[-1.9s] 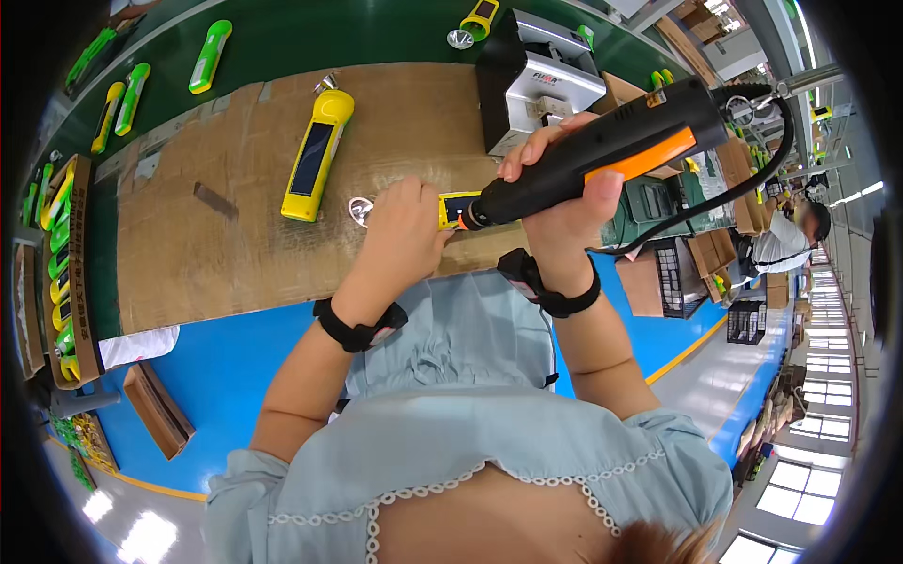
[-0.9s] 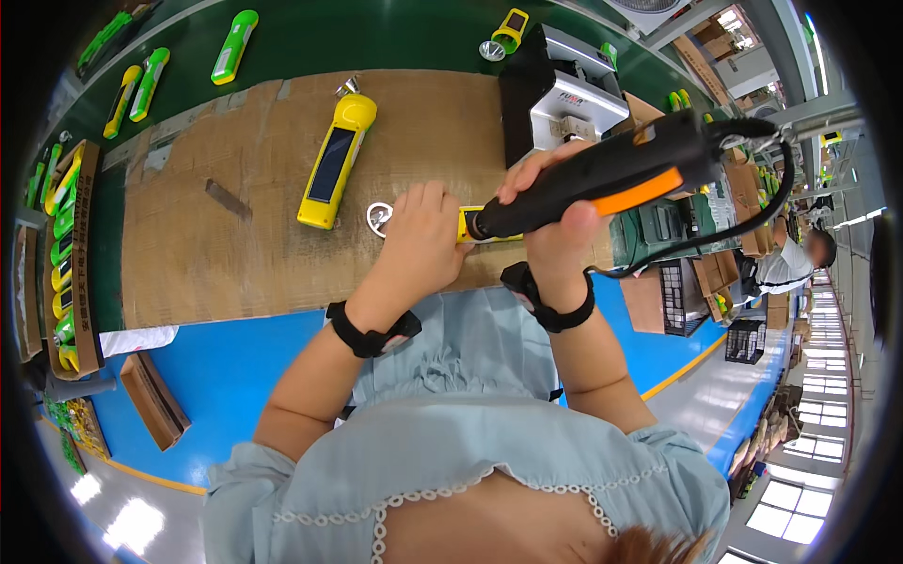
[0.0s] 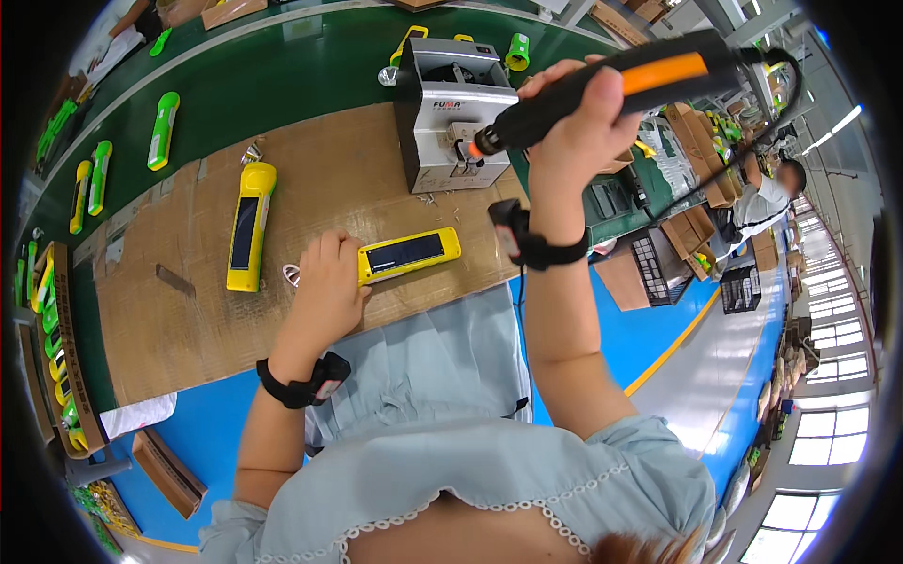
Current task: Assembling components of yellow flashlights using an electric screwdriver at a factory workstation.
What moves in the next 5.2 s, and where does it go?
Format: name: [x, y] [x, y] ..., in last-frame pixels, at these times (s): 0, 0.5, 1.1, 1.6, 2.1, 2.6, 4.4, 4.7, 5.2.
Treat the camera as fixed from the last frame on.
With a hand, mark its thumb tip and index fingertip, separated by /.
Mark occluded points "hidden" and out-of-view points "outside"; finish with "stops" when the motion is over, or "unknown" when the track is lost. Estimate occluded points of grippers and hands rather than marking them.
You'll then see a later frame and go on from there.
black and orange electric screwdriver: [607, 96] [546, 76] [452, 160] [438, 157] [437, 184] [439, 183] [401, 150] [622, 170] [574, 177]
yellow solar flashlight: [388, 259] [384, 265] [368, 275] [365, 275] [361, 291] [361, 295] [365, 274] [356, 269] [368, 61]
left hand: [362, 290]/[359, 246] [335, 291]/[358, 251] [360, 290]/[358, 248] [358, 286]/[356, 245] [365, 299]/[366, 258] [367, 298]/[367, 265] [349, 279]/[354, 255] [351, 306]/[331, 272] [306, 179]/[278, 155]
right hand: [609, 72]/[591, 62] [538, 56]/[522, 66] [443, 174]/[417, 124] [432, 169]/[405, 127] [542, 216]/[398, 163] [539, 219]/[398, 163] [386, 184]/[366, 142] [656, 226]/[571, 128] [565, 197]/[547, 152]

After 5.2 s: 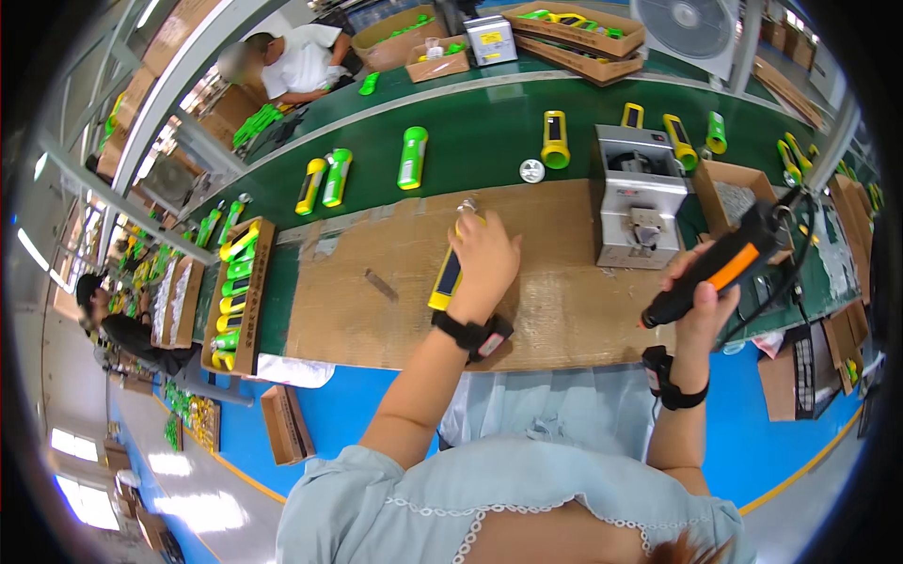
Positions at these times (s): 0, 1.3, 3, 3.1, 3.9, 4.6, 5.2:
black and orange electric screwdriver: [717, 268] [712, 285] [698, 212] [696, 222] [665, 246] [716, 182] [690, 247]
yellow solar flashlight: [454, 265] [558, 305] [555, 329] [555, 329] [557, 329] [553, 328] [563, 323]
left hand: [512, 235]/[490, 210] [591, 316]/[577, 286] [592, 344]/[580, 311] [592, 344]/[580, 311] [592, 345]/[582, 308] [563, 347]/[552, 309] [561, 341]/[554, 310]
right hand: [702, 286]/[701, 243] [703, 311]/[689, 239] [701, 209]/[680, 192] [700, 225]/[679, 200] [641, 260]/[641, 239] [707, 170]/[710, 162] [705, 259]/[676, 223]

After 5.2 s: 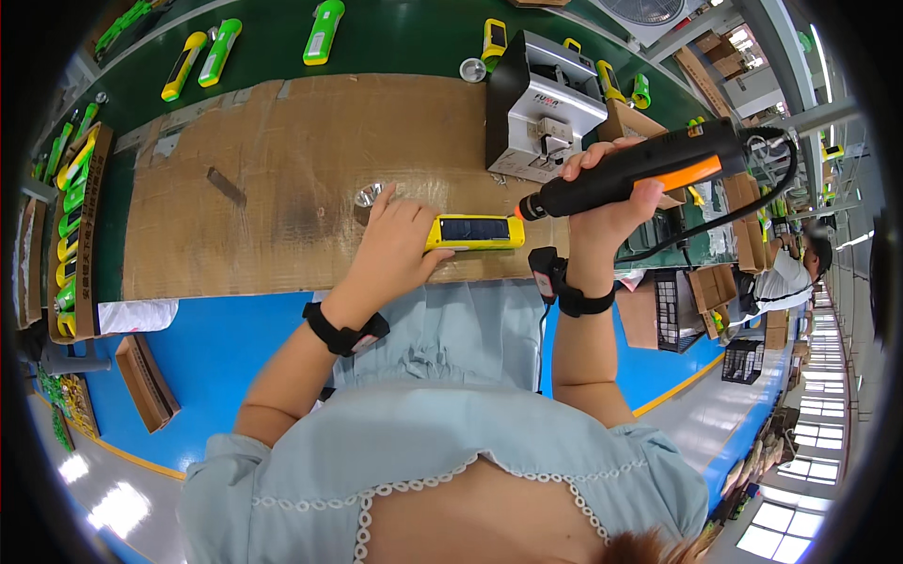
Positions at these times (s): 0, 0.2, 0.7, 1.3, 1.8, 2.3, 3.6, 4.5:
black and orange electric screwdriver: [635, 169] [611, 199] [582, 197] [565, 192] [557, 181] [664, 111] [569, 150] [529, 141]
left hand: [446, 253]/[439, 217] [454, 253]/[449, 218] [456, 251]/[450, 216] [457, 253]/[452, 216] [459, 253]/[454, 214] [438, 254]/[448, 213] [424, 258]/[441, 216] [431, 253]/[442, 209]
right hand: [659, 185]/[615, 143] [642, 233]/[582, 162] [613, 235]/[557, 163] [569, 225]/[536, 165] [537, 219]/[519, 169] [662, 95]/[661, 94] [590, 158]/[539, 119] [515, 169]/[496, 137]

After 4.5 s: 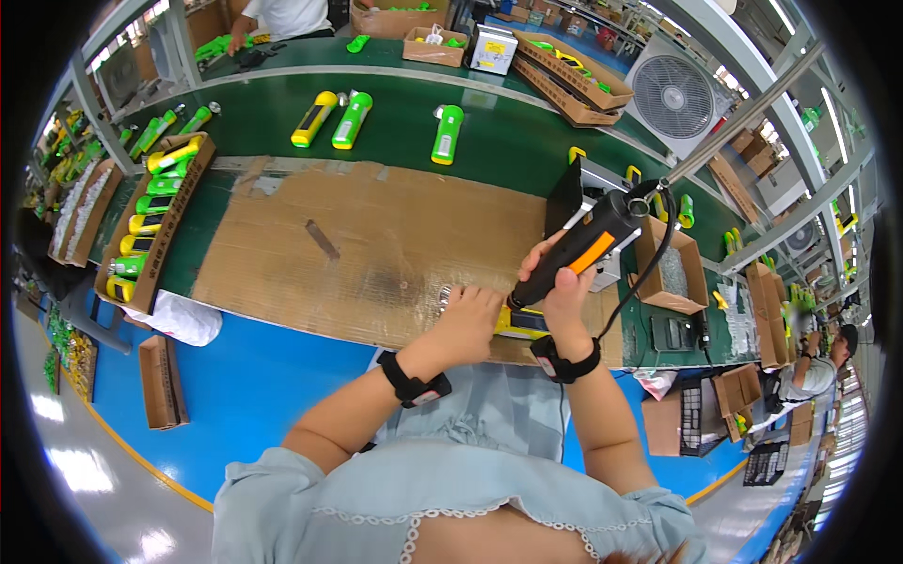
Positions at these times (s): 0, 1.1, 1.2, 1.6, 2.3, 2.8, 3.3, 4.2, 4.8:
black and orange electric screwdriver: [576, 250] [656, 339] [650, 339] [664, 301] [671, 220] [665, 253] [668, 227] [636, 304] [617, 297]
yellow solar flashlight: [508, 319] [530, 157] stops
yellow and green solar flashlight: [447, 134] [398, 122] [378, 120] [410, 171] [493, 267] [523, 276] [467, 319] [475, 315] [475, 316]
yellow and green solar flashlight: [351, 120] [360, 116] [350, 116] [374, 146] [387, 218] stops
left hand: [485, 337]/[500, 300] [393, 146]/[368, 141] [371, 139]/[349, 142] [346, 161]/[371, 176] [435, 303]/[440, 273] [512, 300]/[540, 286] [497, 345]/[491, 309] [507, 335]/[503, 308] [511, 344]/[504, 309]
right hand: [565, 269]/[552, 245] [653, 352]/[648, 324] [650, 352]/[645, 325] [661, 314]/[652, 281] [657, 210]/[659, 210] [654, 249]/[649, 243] [660, 215]/[662, 213] [641, 332]/[618, 279] [603, 321]/[588, 281]

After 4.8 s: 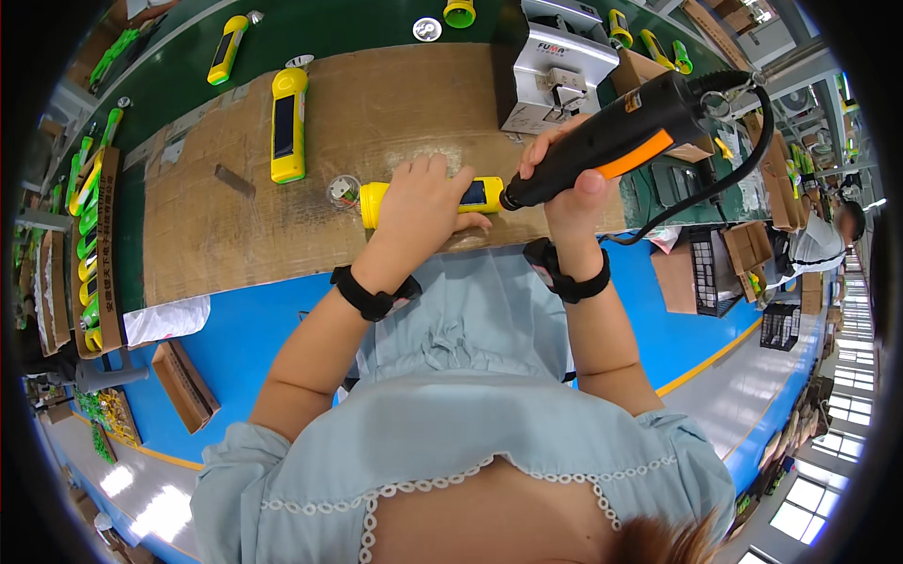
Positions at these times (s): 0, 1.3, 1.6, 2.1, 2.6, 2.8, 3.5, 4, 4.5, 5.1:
black and orange electric screwdriver: [607, 144] [636, 108] [600, 94] [616, 106] [606, 99] [594, 92] [671, 104] [654, 45] [627, 113] [599, 128]
yellow and green solar flashlight: [432, 199] [434, 203] [435, 203] [435, 213] [436, 215] [432, 204] [432, 198] [425, 203] [489, 193] [483, 196]
left hand: [483, 223]/[462, 182] [476, 218]/[462, 181] [476, 218]/[463, 181] [475, 231]/[469, 186] [478, 232]/[497, 189] [476, 224]/[482, 179] [473, 212]/[465, 176] [414, 229]/[403, 186] [471, 216]/[471, 177] [474, 217]/[470, 179]
right hand: [593, 182]/[560, 127] [664, 127]/[610, 74] [616, 104]/[568, 70] [666, 121]/[579, 82] [642, 110]/[573, 79] [601, 114]/[558, 80] [690, 119]/[638, 69] [651, 32]/[639, 34] [659, 157]/[588, 74] [600, 166]/[555, 93]

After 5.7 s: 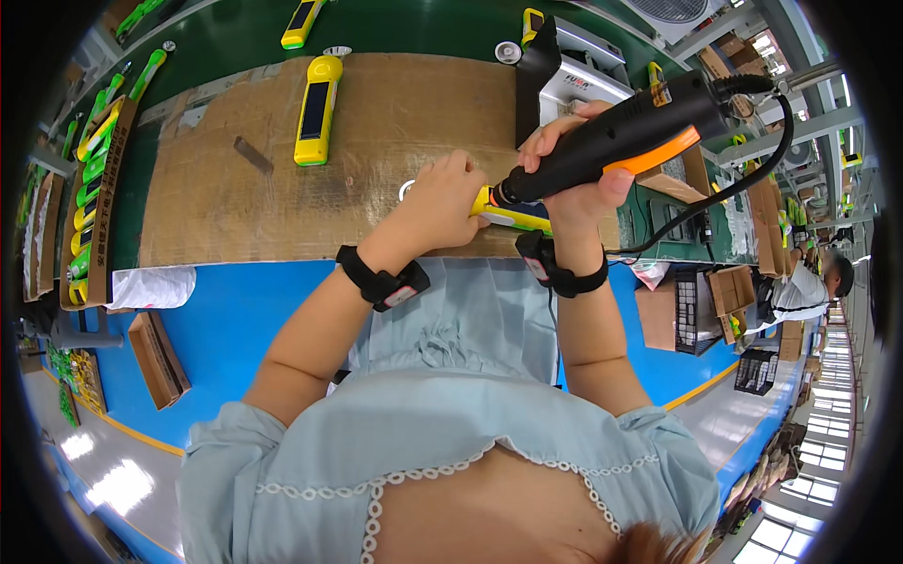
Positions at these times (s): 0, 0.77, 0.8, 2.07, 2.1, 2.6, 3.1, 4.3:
black and orange electric screwdriver: [617, 141] [591, 171] [590, 167] [639, 95] [643, 99] [662, 78] [641, 130] [561, 103]
yellow and green solar flashlight: [494, 206] [521, 218] [517, 218] [495, 212] [492, 214] [494, 217] [494, 218] [485, 216]
left hand: [479, 220]/[483, 186] [483, 230]/[482, 202] [486, 230]/[484, 202] [468, 233]/[472, 193] stops
right hand: [629, 181]/[574, 107] [595, 208]/[569, 148] [592, 205]/[565, 146] [633, 71]/[627, 75] [637, 80]/[633, 82] [657, 59]/[655, 64] [652, 152]/[608, 89] [555, 133]/[518, 104]

